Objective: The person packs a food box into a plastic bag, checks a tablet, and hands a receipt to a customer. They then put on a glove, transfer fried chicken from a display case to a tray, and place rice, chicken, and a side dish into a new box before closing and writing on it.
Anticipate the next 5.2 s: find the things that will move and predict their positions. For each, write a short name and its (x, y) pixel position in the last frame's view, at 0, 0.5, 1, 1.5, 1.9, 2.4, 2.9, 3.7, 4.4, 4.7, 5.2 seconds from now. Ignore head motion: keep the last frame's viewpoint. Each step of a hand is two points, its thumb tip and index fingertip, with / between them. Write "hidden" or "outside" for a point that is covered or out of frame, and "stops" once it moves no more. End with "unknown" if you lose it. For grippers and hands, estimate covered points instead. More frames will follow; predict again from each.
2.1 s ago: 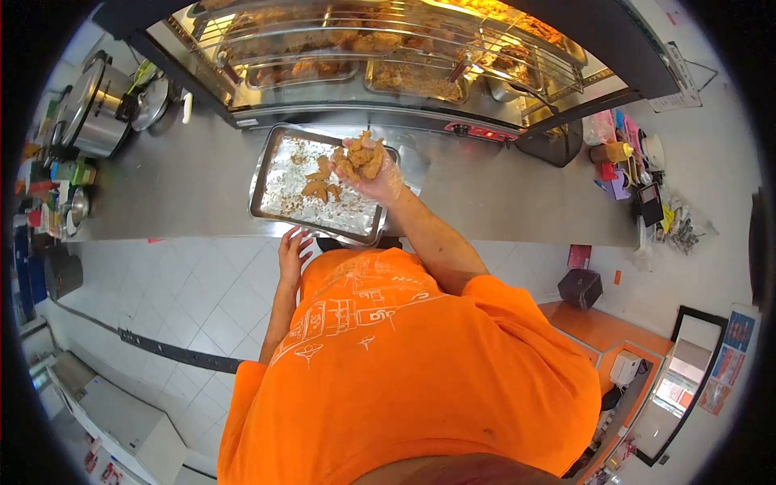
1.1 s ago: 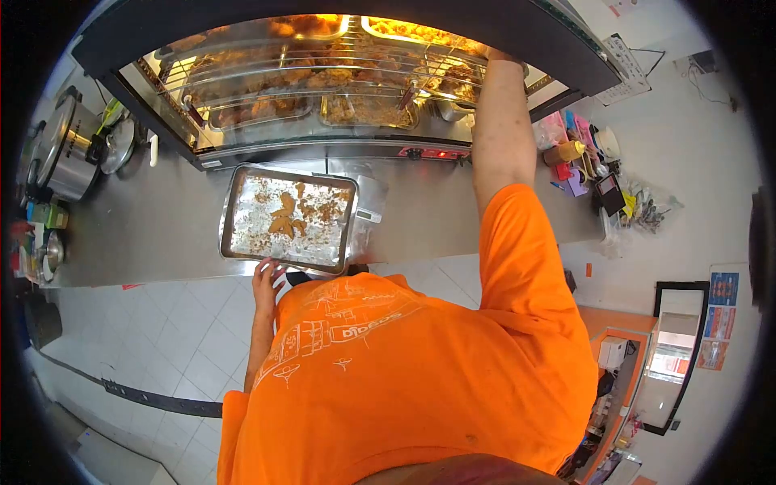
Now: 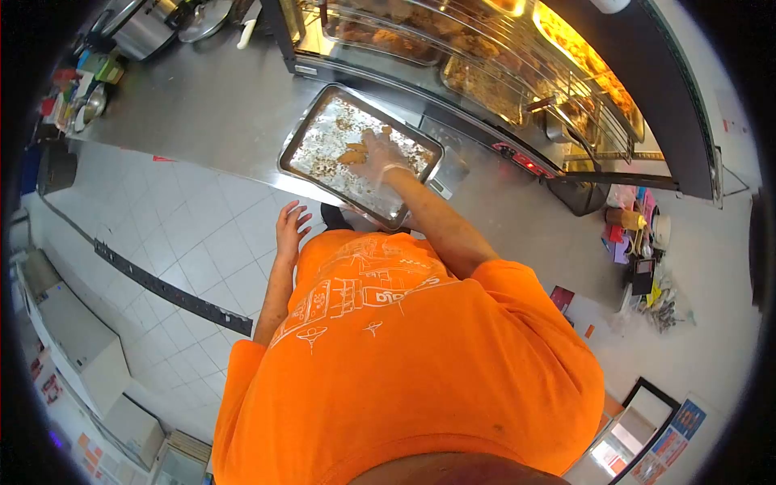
flat fried chicken scrap: (356, 153) (355, 147) (468, 127) hidden hidden hidden hidden hidden hidden hidden hidden
sliding glass door with knob: (475, 61) (475, 61) (475, 61) (475, 61) (475, 61) (475, 61) (475, 61) (537, 80) (550, 100) (537, 67) (537, 67)
sliding glass door with knob: (370, 27) (370, 27) (370, 27) (370, 27) (370, 27) (370, 27) (370, 27) (370, 27) (381, 10) (430, 26) (499, 50)
left hand: (298, 209)/(299, 201) (294, 217)/(294, 210) (296, 213)/(296, 207) (317, 203)/(317, 195) (303, 227)/(302, 220) (294, 228)/(293, 222) (317, 192)/(317, 184) (364, 176)/(359, 165) (341, 10)/outside (389, 41)/outside (329, 102)/(334, 84)
right hand: (363, 163)/(366, 138) (356, 150)/(367, 137) (469, 136)/(475, 125) (629, 89)/(641, 90) (487, 119)/(484, 117) (363, 164)/(358, 158) (535, 119)/(544, 120) (563, 112)/(563, 122) (612, 167)/(600, 175) (417, 113)/(425, 115) (397, 47)/(392, 51)

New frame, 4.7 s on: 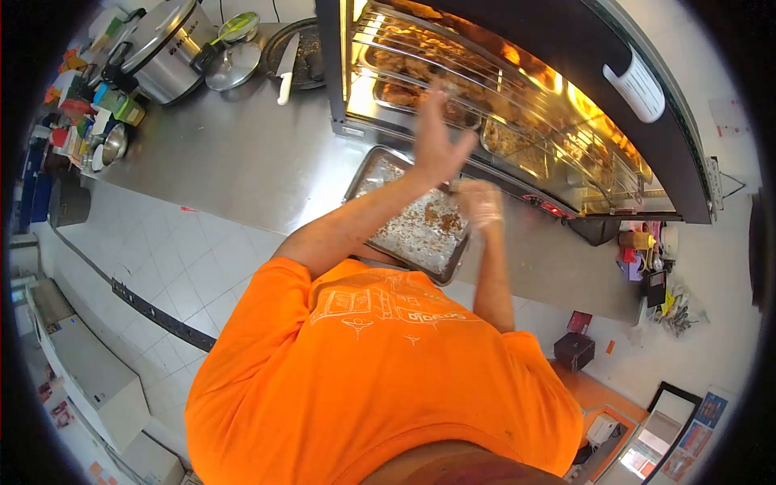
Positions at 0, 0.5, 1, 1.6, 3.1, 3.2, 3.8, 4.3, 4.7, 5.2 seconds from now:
sliding glass door with knob: (491, 109) (554, 141) (554, 141) (554, 141) (554, 141) (554, 141) (554, 141) hidden hidden hidden
steel tray of fried chicken: (418, 103) (427, 106) (415, 119) (400, 147) (387, 160) (388, 155) (408, 111) hidden hidden hidden
fried chicken piece: hidden hidden hidden (419, 154) (405, 116) (412, 119) (363, 125) (320, 41) (326, 45) (326, 45)
black stone pestle: hidden (316, 65) (316, 65) (316, 65) (316, 65) (316, 65) (316, 65) (316, 65) (311, 58) (319, 40)
left hand: (464, 130)/(437, 83) (403, 180)/(404, 161) (375, 175)/(381, 171) (371, 201)/(374, 203) (359, 220)/(364, 219) (359, 216)/(365, 214) (359, 152)/(370, 157) (213, 181)/(223, 185) (203, 184)/(210, 188) (197, 184)/(202, 187)
right hand: (472, 184)/(477, 184) (444, 115)/(437, 116) (422, 143)/(418, 151) (437, 143)/(448, 149) (409, 130)/(416, 107) (412, 135)/(423, 112) (367, 122)/(376, 111) (317, 29)/(327, 32) (291, 60)/(318, 46) (309, 34)/(331, 23)

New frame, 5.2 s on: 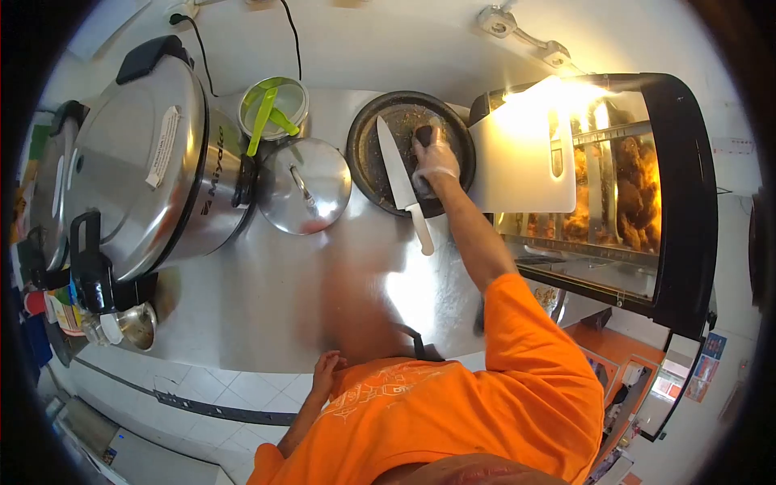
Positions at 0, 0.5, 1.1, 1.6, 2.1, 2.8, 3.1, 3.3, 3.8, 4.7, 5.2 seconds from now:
sliding glass door with knob: hidden hidden hidden hidden hidden (646, 275) (628, 271) (615, 261) (596, 258) hidden hidden
black stone pestle: (423, 136) (442, 129) (441, 132) (442, 180) (435, 198) stops
left hand: (334, 357)/(338, 354) (349, 347)/(353, 342) (344, 356)/(348, 351) (344, 364)/(346, 358) (363, 359)/(365, 351) (460, 374)/(459, 365) (465, 377)/(463, 368) (463, 376)/(459, 366) (385, 389)/(380, 387) (69, 365)/(68, 359) unknown
right hand: (422, 136)/(446, 117) (430, 138)/(435, 113) (429, 134)/(438, 115) (438, 187)/(453, 166) (520, 284)/(517, 285) (627, 283)/(626, 278) (605, 292)/(602, 288) (589, 302)/(586, 293) (460, 382)/(454, 366) (179, 359)/(182, 351) (192, 344)/(195, 340)

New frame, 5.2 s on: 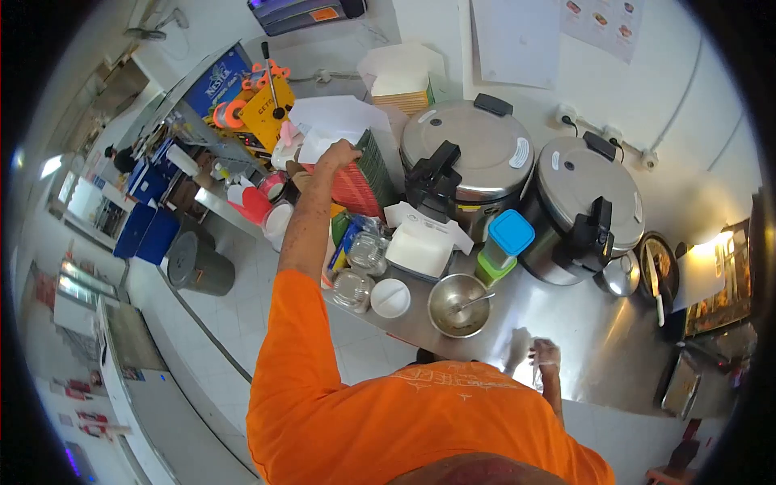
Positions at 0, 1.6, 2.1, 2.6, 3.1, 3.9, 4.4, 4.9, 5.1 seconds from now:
fried chicken piece: (663, 263) (663, 263) (663, 263) (663, 263) (663, 263) (663, 263) (662, 259) (657, 305) (631, 318)
paper takeaway box: (333, 125) (577, 336) (577, 336) (577, 336) (577, 336) (601, 320) (594, 317) (609, 315) (605, 328)
steel rice cooker lid: (589, 194) (614, 130) (619, 136) (623, 143) (596, 195) stops
wrapped white rice ball: hidden (621, 222) (626, 222) (630, 222) (561, 334) (570, 334) (564, 333) (578, 329) (575, 341)
left hand: (355, 151)/(353, 154) (672, 125)/(652, 77) unknown
right hand: (536, 341)/(531, 341) (664, 271)/(667, 272) unknown

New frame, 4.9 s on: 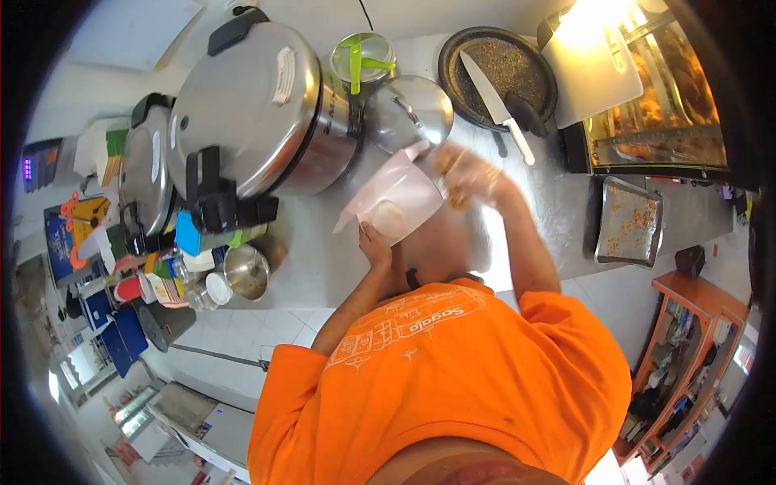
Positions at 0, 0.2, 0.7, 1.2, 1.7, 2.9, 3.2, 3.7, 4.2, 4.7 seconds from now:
fried chicken piece: (453, 173) (398, 217) (393, 356) (505, 336) (596, 388) (691, 307) (704, 301) (716, 247) (710, 219) (713, 210)
paper takeaway box: (395, 201) (390, 226) (383, 330) (490, 371) (588, 388) (691, 302) (704, 299) (717, 248) (707, 221) (710, 212)
wrapped white rice ball: (387, 218) (386, 240) (373, 313) (480, 357) (573, 381) (687, 299) (701, 297) (712, 248) (704, 219) (706, 213)
left hand: (364, 221)/(368, 217) (355, 246)/(367, 234) (332, 332)/(343, 308) (461, 363)/(464, 341) (575, 383)/(577, 365) (694, 291)/(689, 287) (707, 288)/(704, 284) (716, 239)/(712, 234) (706, 213)/(700, 209) (702, 214)/(696, 210)
right hand: (449, 187)/(438, 161) (396, 237)/(393, 205) (408, 360)/(404, 347) (506, 350)/(506, 332) (602, 402)/(603, 382) (694, 362)/(695, 361) (716, 319)/(718, 314) (723, 254)/(724, 248) (719, 223)/(719, 221) (737, 187)/(736, 186)

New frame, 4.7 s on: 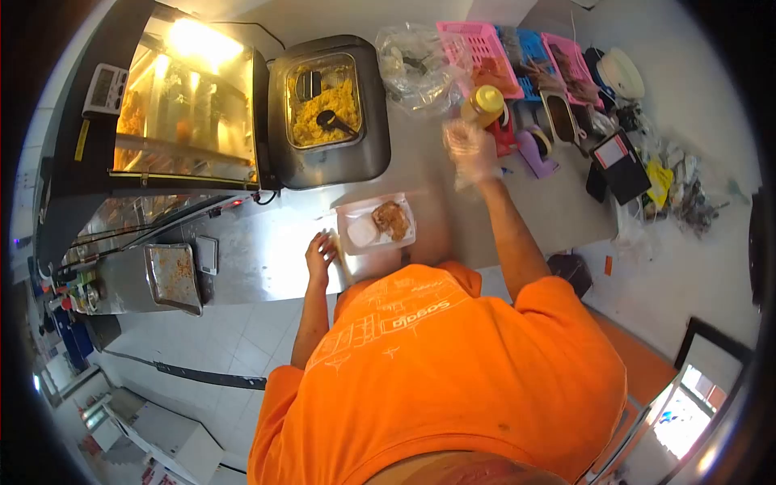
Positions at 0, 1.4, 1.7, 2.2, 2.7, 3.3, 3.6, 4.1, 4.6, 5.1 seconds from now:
black mesh food cover: (327, 112) (315, 92) (303, 67) (293, 57) (294, 61) (295, 64) (294, 65) (295, 62) (312, 88) (312, 93)
black plastic scoop: (329, 120) (329, 120) (329, 120) (332, 80) (329, 96) (325, 115) (315, 108) (314, 120) (370, 209) (346, 154)
portion of scrambled egg: hidden hidden hidden hidden hidden hidden hidden (294, 122) (353, 226) (355, 231)
left hand: (319, 239)/(321, 232) (243, 152)/(263, 147) (223, 134)/(246, 126) (209, 117)/(233, 106) (212, 118)/(233, 106) (211, 120)/(234, 109) (211, 120)/(233, 110) (215, 124)/(236, 111) (232, 150)/(254, 140) (241, 160)/(261, 152)
right hand: (452, 136)/(451, 136) (357, 242)/(348, 233) (320, 119)/(326, 113) (334, 84)/(343, 71) (329, 109)/(332, 94) (326, 122)/(325, 101) (317, 122)/(315, 102) (310, 121)/(318, 124) (368, 230)/(377, 212) (356, 175)/(353, 145)

